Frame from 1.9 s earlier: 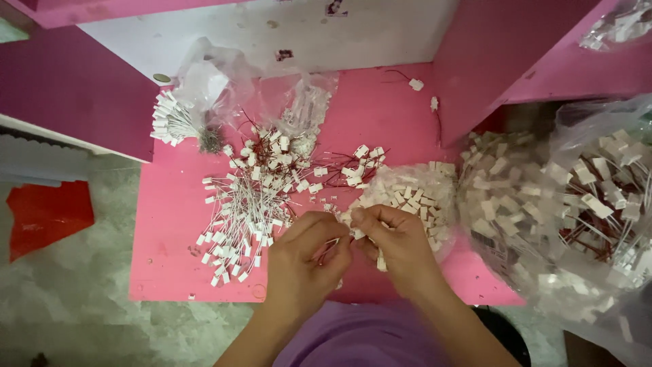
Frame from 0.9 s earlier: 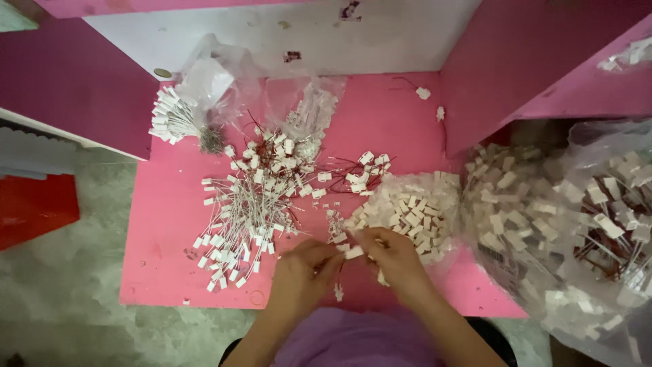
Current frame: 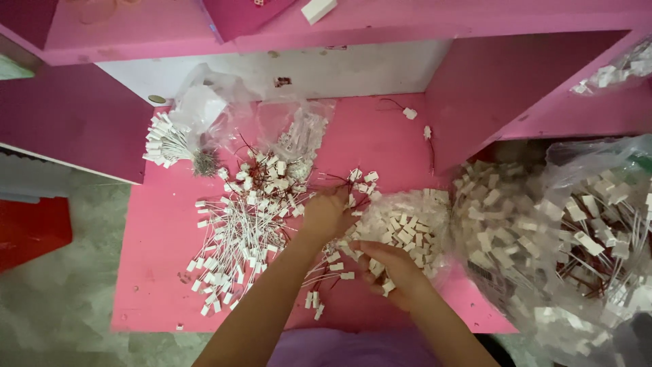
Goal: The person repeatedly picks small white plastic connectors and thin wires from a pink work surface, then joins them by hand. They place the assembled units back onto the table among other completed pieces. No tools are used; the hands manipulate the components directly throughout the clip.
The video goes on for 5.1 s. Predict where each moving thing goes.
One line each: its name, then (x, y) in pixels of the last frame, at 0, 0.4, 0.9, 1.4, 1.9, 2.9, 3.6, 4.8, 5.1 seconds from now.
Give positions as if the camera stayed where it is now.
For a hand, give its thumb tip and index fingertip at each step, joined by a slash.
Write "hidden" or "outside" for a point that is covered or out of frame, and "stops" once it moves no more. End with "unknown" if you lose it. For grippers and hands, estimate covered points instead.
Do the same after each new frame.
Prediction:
white plug with red wires: hidden (329, 200) (353, 205) (361, 235) (347, 269) (370, 256) (362, 247) (360, 246) (361, 258)
handful of white connector housings: (382, 277) (374, 265) (385, 261) (387, 269) (394, 273) (413, 281) (403, 281) (400, 293) (418, 289)
left hand: (354, 213)/(342, 199) (339, 203)/(334, 194) (346, 214)/(345, 200) (350, 231)/(351, 221) (360, 225)/(366, 228) (370, 253)/(376, 256) (364, 250)/(361, 254) (358, 251)/(357, 253) (354, 265)/(352, 266)
right hand: (367, 245)/(354, 248) (360, 231)/(351, 232) (374, 220)/(360, 224) (366, 239)/(359, 245) (382, 257)/(371, 243) (390, 239)/(379, 236) (381, 237)/(373, 240) (376, 255)/(361, 236) (398, 245)/(374, 249)

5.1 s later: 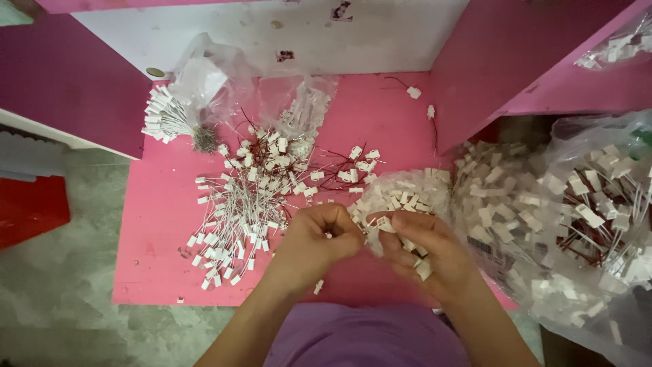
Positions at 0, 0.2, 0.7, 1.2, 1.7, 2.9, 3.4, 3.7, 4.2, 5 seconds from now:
white plug with red wires: (363, 233) (363, 236) (363, 244) (361, 237) (363, 235) (352, 238) (348, 235) (357, 232) (356, 226) (341, 239)
handful of white connector housings: (420, 263) (421, 263) (422, 268) (415, 267) (407, 265) (409, 259) (395, 256) (397, 254) (404, 255) (390, 264)
left hand: (355, 240)/(354, 241) (359, 251)/(353, 249) (355, 254)/(349, 252) (353, 247)/(348, 247) (357, 237)/(357, 242) (319, 200)/(318, 197) (333, 199)/(329, 191) (361, 221)/(363, 210) (358, 227)/(359, 213) (318, 232)/(322, 227)
right hand: (401, 220)/(375, 224) (396, 223)/(370, 222) (389, 232)/(371, 234) (380, 233)/(366, 230) (384, 227)/(365, 224) (383, 229)/(371, 234) (371, 227)/(360, 230) (379, 220)/(371, 228) (383, 217)/(377, 219) (368, 229)/(362, 232)

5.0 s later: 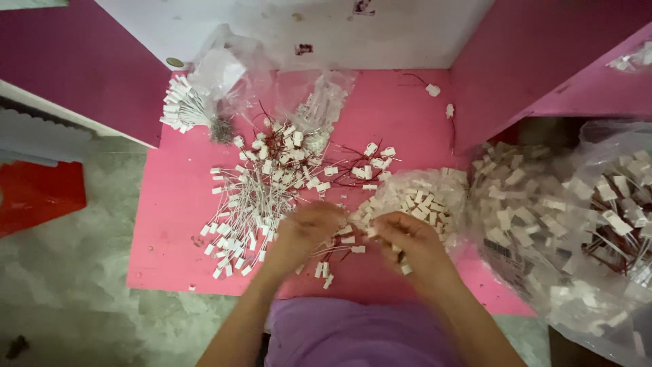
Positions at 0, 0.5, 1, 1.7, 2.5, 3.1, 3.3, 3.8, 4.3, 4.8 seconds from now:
white plug with red wires: (354, 236) (352, 261) (331, 282) (309, 281) hidden hidden hidden hidden hidden hidden
white connector with white wires: hidden (271, 226) (288, 227) (300, 220) (342, 218) (350, 236) (348, 236) (347, 234) (349, 232) (350, 229)
handful of white connector housings: (403, 263) (404, 265) (380, 271) (382, 262) (386, 249) (392, 249) (388, 251) hidden hidden hidden
left hand: (331, 227)/(335, 222) (274, 233)/(265, 238) (280, 220)/(284, 228) (280, 193)/(288, 191) (341, 225)/(350, 228) (341, 244)/(342, 255) (342, 245)/(344, 253) (341, 238)/(341, 250) (347, 235)/(345, 250) (348, 233)/(348, 244)
right hand: (382, 227)/(376, 230) (379, 223)/(377, 240) (341, 239)/(338, 247) (319, 247)/(317, 255) (355, 211)/(349, 219) (369, 205)/(361, 219) (359, 210)/(357, 219) (359, 213)/(357, 225) (358, 213)/(351, 218) (358, 208)/(353, 221)

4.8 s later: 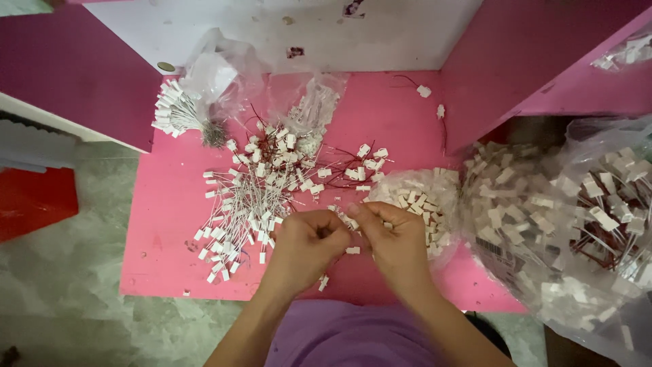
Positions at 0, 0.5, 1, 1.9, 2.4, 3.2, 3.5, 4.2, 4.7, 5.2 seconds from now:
white connector with white wires: (346, 230) (347, 233) (351, 230) (335, 274) (331, 252) (331, 253) (321, 238) (333, 229) (343, 221) (348, 216)
handful of white connector housings: hidden hidden (381, 256) (397, 278) (389, 266) (389, 266) (374, 248) (378, 242) (380, 238) (385, 238)
left hand: (344, 235)/(344, 245) (342, 235)/(343, 242) (345, 232)/(349, 239) (331, 204)/(328, 201) (336, 197)/(333, 195) (322, 198)/(324, 191) (342, 209)/(344, 194) (338, 201)/(338, 191) (348, 206)/(345, 182) (346, 212)/(349, 203)
right hand: (353, 209)/(349, 222) (352, 212)/(349, 224) (362, 206)/(356, 223) (364, 242)/(364, 257) (365, 230)/(357, 239) (364, 231)/(355, 243) (355, 210)/(342, 219) (350, 205)/(346, 205) (361, 204)/(354, 211) (365, 197)/(359, 207)

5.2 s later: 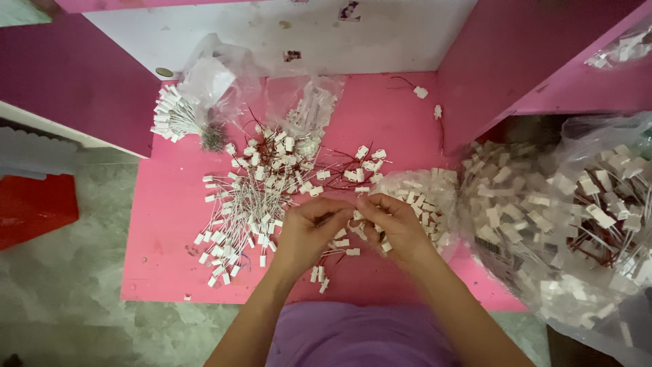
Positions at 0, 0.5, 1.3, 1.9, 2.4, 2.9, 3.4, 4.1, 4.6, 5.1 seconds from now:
white connector with white wires: (346, 221) (348, 223) (342, 230) (308, 249) (324, 251) (324, 251) hidden hidden hidden hidden
white plug with red wires: hidden hidden hidden hidden (360, 184) (371, 208) (364, 220) (356, 245) (360, 269) (341, 274)
handful of white connector housings: (384, 242) (385, 244) (381, 249) (390, 261) (397, 246) (396, 239) (392, 252) (409, 258) (412, 245) (407, 252)
left hand: (345, 217)/(348, 208) (349, 222)/(352, 212) (351, 230)/(349, 218) (338, 225)/(332, 229) (357, 192)/(357, 178) (339, 201)/(342, 194) (356, 206)/(360, 209) (350, 200)/(353, 205) (372, 222)/(368, 226) (366, 225)/(365, 230)
right hand: (364, 201)/(357, 211) (365, 203)/(363, 212) (360, 210)/(366, 222) (369, 222)/(363, 237) (389, 202)/(370, 218) (384, 205)/(360, 215) (374, 220)/(363, 227) (377, 228)/(363, 217) (391, 201)/(383, 204) (384, 209)/(374, 216)

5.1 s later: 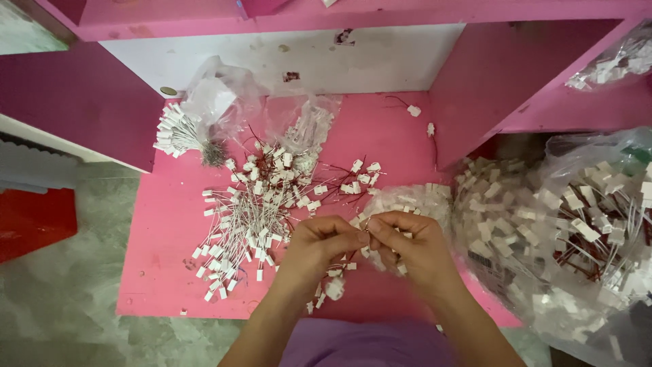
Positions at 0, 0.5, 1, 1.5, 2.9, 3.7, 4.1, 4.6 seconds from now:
white plug with red wires: (335, 287) (326, 288) (327, 285) (318, 291) (316, 294) (336, 285) (319, 294) (324, 275)
left hand: (360, 238)/(359, 243) (359, 239)/(353, 244) (349, 236)/(347, 242) (339, 245)/(336, 252) (344, 249)/(337, 256) (347, 248)/(351, 255) (348, 248)/(351, 251) (329, 230)/(335, 230)
right hand: (377, 223)/(368, 230) (370, 227)/(365, 234) (386, 216)/(372, 221) (381, 235)/(366, 224) (382, 230)/(368, 229) (372, 235)/(358, 237) (366, 236)/(357, 235) (372, 232)/(363, 230)

